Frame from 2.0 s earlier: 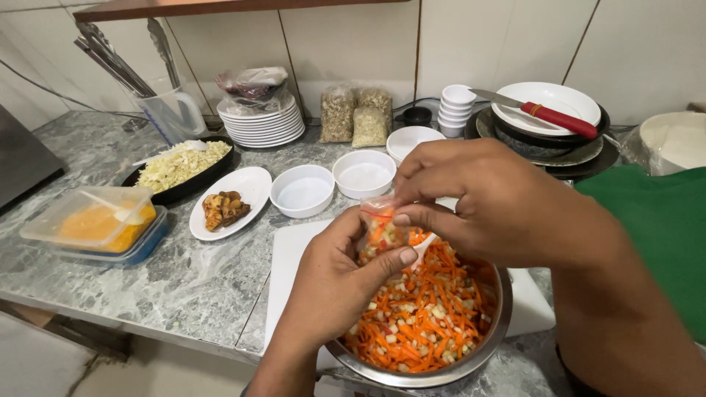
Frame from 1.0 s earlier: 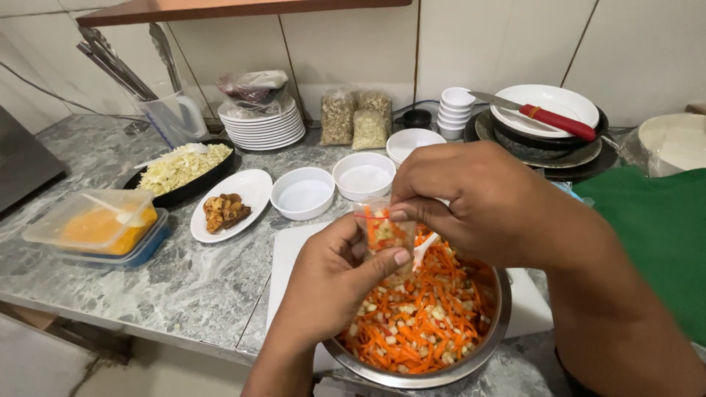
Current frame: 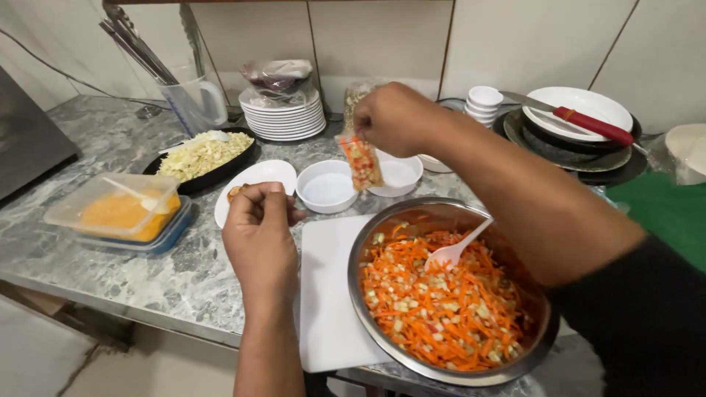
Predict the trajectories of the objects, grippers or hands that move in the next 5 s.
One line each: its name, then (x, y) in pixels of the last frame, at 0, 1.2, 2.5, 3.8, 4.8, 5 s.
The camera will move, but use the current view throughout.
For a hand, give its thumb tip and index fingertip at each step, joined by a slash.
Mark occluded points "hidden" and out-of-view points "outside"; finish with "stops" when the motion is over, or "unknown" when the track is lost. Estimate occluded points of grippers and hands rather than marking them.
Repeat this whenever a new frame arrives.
small zip bag filled with chopped vegetables: (362, 162) (323, 160) (330, 161) stops
white plastic spoon: (459, 247) (459, 247) (459, 247) (489, 249) (555, 306) (533, 294)
steel mixing bowl of carrot salad: (452, 290) (452, 290) (452, 290) (446, 289) (490, 308) (463, 312)
left hand: (277, 187)/(281, 190) (296, 222)/(302, 218) (403, 233)/(405, 211) (371, 238)/(388, 213) (427, 221)/(435, 208) (411, 216)/(421, 205)
right hand: (359, 136)/(364, 135) (327, 143)/(326, 142) (567, 178)/(547, 163) (522, 256)/(539, 264) (597, 294)/(579, 279) (597, 295)/(559, 280)

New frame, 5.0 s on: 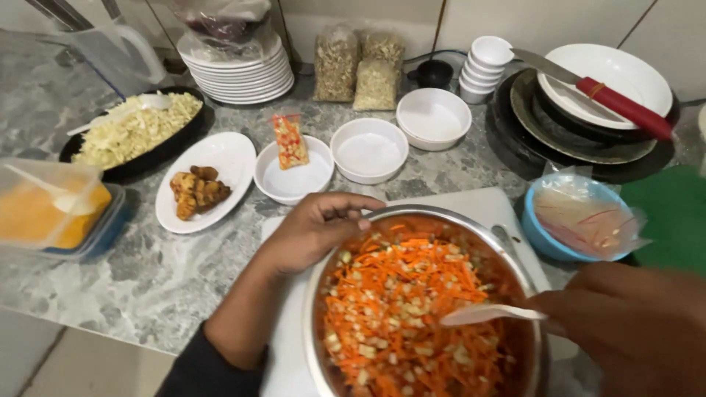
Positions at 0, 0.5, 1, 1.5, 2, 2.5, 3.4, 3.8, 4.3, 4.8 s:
white plastic spoon: (494, 312) (469, 291) (455, 287) (423, 223) (354, 265) (363, 258) (403, 273) (411, 272) (423, 271) (435, 270)
steel mixing bowl of carrot salad: (425, 307) (410, 314) (419, 316) (416, 314) (416, 313) (415, 303) (407, 285) stops
left hand: (368, 225)/(383, 208) (359, 220)/(377, 204) (360, 218)/(377, 206) (363, 216)/(380, 205) (363, 212)/(382, 202) (355, 214)/(371, 191) (341, 203)/(351, 185) (343, 201)/(358, 182) stops
right hand: (558, 329)/(522, 308) (541, 321)/(487, 280) (509, 315)/(467, 284) (462, 274)/(442, 225) (385, 269)/(347, 271) (398, 269)/(395, 270) (424, 293)/(430, 288) (442, 350)/(432, 315) (437, 251)/(421, 252) (483, 292)/(458, 282)

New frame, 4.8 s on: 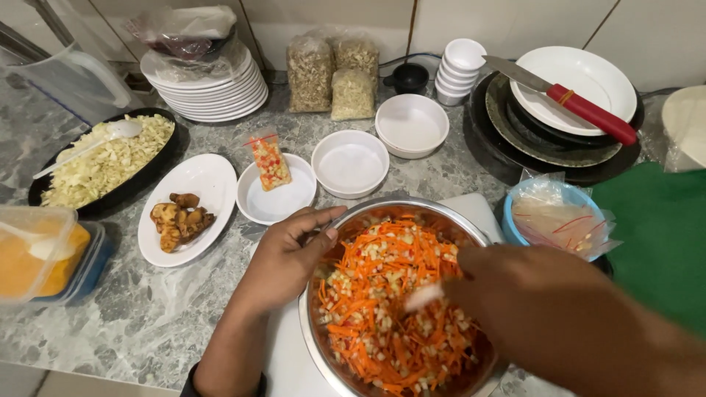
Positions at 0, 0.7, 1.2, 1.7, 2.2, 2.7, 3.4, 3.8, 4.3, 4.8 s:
white plastic spoon: (432, 293) (405, 329) (366, 270) (436, 236) (406, 296) (374, 269) (375, 252) (368, 242) (350, 304) (346, 267)
right hand: (480, 311)/(456, 303) (428, 367)/(427, 331) (412, 290)/(396, 282) (468, 262)/(470, 262) (459, 320)/(424, 294) (423, 276)/(388, 266) (403, 264)/(396, 259) (404, 254)/(370, 233) (395, 303)/(364, 301) (390, 271)/(357, 252)

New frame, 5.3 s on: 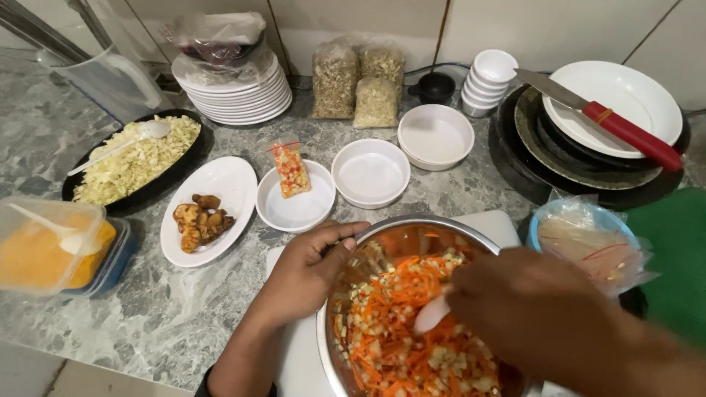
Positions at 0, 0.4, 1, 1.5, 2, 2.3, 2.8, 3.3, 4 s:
white plastic spoon: (439, 308) (415, 376) (431, 389) (429, 306) (455, 379) (433, 305) (440, 291) (447, 277) (425, 301)
right hand: (458, 300)/(479, 311) (440, 376)/(443, 357) outside/(458, 387) (470, 315)/(464, 317) (457, 392)/(482, 367) (460, 304)/(466, 304) (460, 374)/(462, 353) (485, 287)/(495, 300) (458, 315)/(459, 321)

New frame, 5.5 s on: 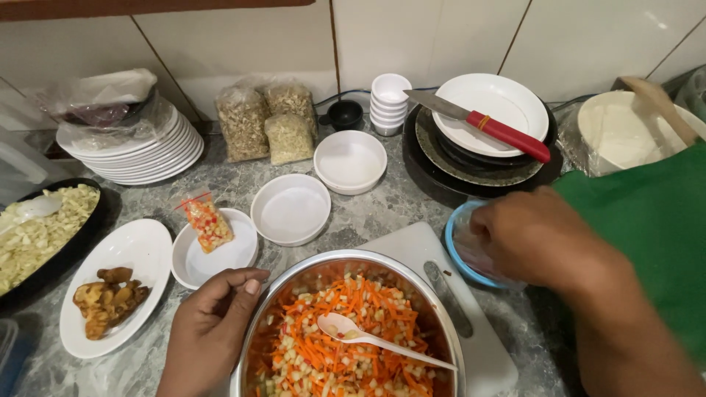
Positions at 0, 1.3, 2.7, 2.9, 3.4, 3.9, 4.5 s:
small empty clear zip bag: hidden (435, 262) (314, 280) (313, 287) (306, 291) (326, 260) (311, 298)
bunch of clear zip bags: (477, 243) (486, 265) (494, 247) (493, 247) (506, 251) stops
left hand: (256, 285)/(267, 280) (326, 315)/(318, 248) (303, 294)/(292, 282) (301, 298)/(282, 290) (303, 302)/(277, 301) (328, 336)/(254, 227) (341, 331)/(302, 269)
right hand: (493, 246)/(494, 249) (469, 259)/(451, 255) (494, 234)/(504, 230) (518, 227)/(496, 223) (365, 315)/(365, 272) (345, 267)/(340, 254) (337, 282)/(326, 275)

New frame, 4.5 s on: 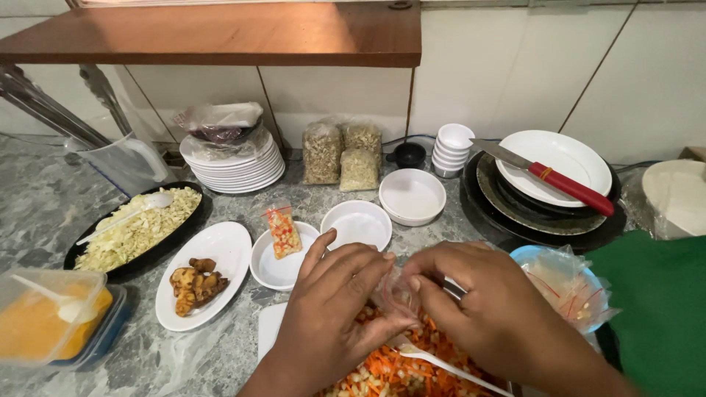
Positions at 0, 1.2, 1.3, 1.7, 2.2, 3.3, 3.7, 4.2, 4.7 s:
white plastic spoon: (432, 360) (432, 360) (432, 360) (432, 360) (432, 360) (421, 332) (424, 319) (413, 311) (418, 341)
small empty clear zip bag: (395, 292) (393, 274) (392, 282) (379, 278) (384, 298) (364, 293) (364, 291) (363, 291) (367, 296)
left hand: (419, 323)/(393, 265) (373, 289)/(374, 249) (375, 292)/(382, 262) (411, 324)/(387, 248) (405, 310)/(392, 265) (377, 314)/(380, 265) (381, 314)/(377, 263) (376, 309)/(376, 261) (380, 323)/(376, 269)
right hand: (418, 283)/(406, 278) (435, 276)/(430, 270) (435, 286)/(427, 280) (406, 313)/(393, 285) (393, 310)/(382, 292) (457, 341)/(470, 332) (456, 319)/(460, 325) (442, 314)/(445, 318) (452, 341)/(442, 344)

